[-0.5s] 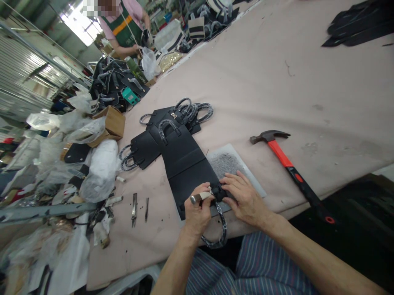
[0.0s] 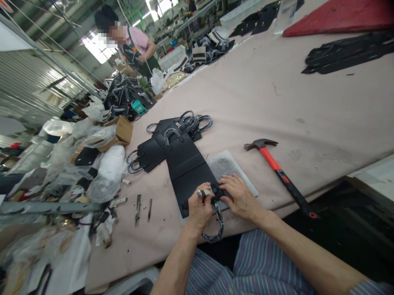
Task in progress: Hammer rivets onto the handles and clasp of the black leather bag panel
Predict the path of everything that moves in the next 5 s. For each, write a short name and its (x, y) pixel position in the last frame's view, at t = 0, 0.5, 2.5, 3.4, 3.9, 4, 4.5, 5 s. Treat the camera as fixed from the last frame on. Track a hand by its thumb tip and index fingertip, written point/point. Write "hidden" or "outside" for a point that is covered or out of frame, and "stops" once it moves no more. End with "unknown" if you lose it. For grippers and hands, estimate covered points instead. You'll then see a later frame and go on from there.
red and black claw hammer: (278, 170) (275, 168) hidden (257, 169) stops
metal pronged punch with crossbar: (204, 193) (207, 188) (214, 185) (211, 184) (167, 179) (159, 187) (158, 199) (158, 199)
left hand: (209, 194)/(211, 190) (210, 193)/(213, 190) (212, 193)/(214, 193) (211, 194)/(213, 190) (170, 178)/(175, 181) (163, 187)/(167, 190) (188, 208)/(191, 206) (184, 216)/(192, 217)
right hand: (224, 195)/(219, 191) (269, 180)/(273, 169) unknown

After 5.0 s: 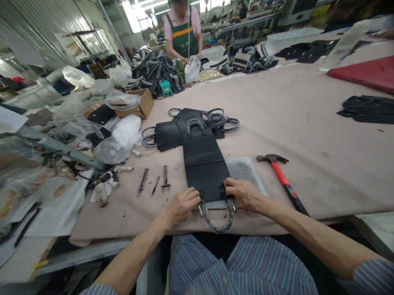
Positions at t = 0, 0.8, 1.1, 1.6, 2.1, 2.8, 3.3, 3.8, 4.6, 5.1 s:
flat metal punch with white tape: (143, 181) (143, 181) (146, 174) (148, 171) (192, 184) (197, 188) (199, 189) (199, 192) (204, 189) (212, 186)
left hand: (195, 200)/(202, 203) (161, 180)/(161, 181) (152, 179)/(149, 179) (158, 176)/(152, 180) (201, 187)/(198, 184) (205, 191)/(203, 187) (206, 191)/(206, 188) (206, 192)/(207, 188) (207, 191)/(211, 188) (211, 190)/(214, 187)
right hand: (233, 192)/(229, 196) (235, 191)/(228, 184) (235, 191)/(228, 186) (235, 189)/(228, 184) (235, 189)/(228, 184) (236, 188)/(229, 183) (236, 189)/(228, 184) (236, 189)/(229, 184) (236, 189)/(229, 185) (269, 184)/(268, 176)

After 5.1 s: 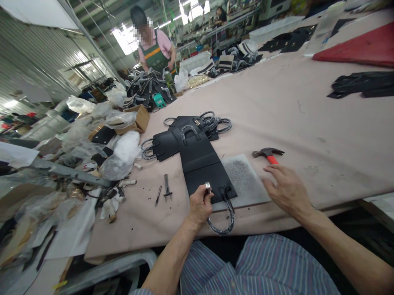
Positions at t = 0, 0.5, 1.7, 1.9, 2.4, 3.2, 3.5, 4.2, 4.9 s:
red and black claw hammer: (277, 168) hidden (277, 169) (262, 188) (274, 175) stops
flat metal punch with white tape: (208, 189) (205, 189) (205, 187) (205, 187) (202, 188) (198, 192) (211, 207) (198, 191) (201, 192)

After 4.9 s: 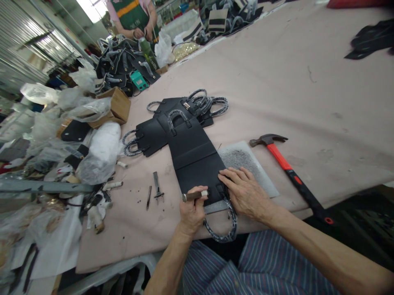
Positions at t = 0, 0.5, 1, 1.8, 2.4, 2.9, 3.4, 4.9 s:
red and black claw hammer: (287, 169) (287, 169) (293, 174) (265, 219) (285, 168) (305, 170) stops
flat metal punch with white tape: (195, 195) (200, 189) (204, 184) (207, 186) (202, 186) (197, 183) (192, 181) (138, 197)
thin metal hole punch: (148, 197) (148, 197) (148, 197) (148, 197) (148, 197) hidden hidden (158, 189)
right hand: (231, 190)/(218, 177) (251, 181)/(242, 169) (281, 168)/(285, 174) (266, 228)/(292, 229) (282, 172)/(289, 186) (238, 170)/(239, 168) (222, 188)/(215, 180) (228, 190)/(219, 182)

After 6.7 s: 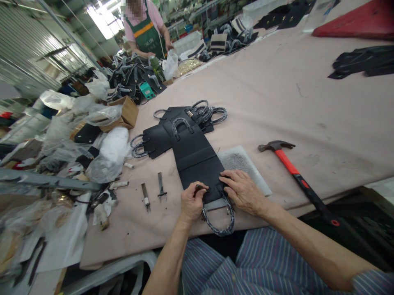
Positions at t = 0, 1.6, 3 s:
red and black claw hammer: (294, 170) (252, 192) (257, 165)
left hand: (202, 189)/(206, 188) (207, 192)/(211, 193) (211, 191)/(213, 191)
right hand: (226, 188)/(218, 180) (242, 197)/(257, 202) (218, 195)/(212, 186)

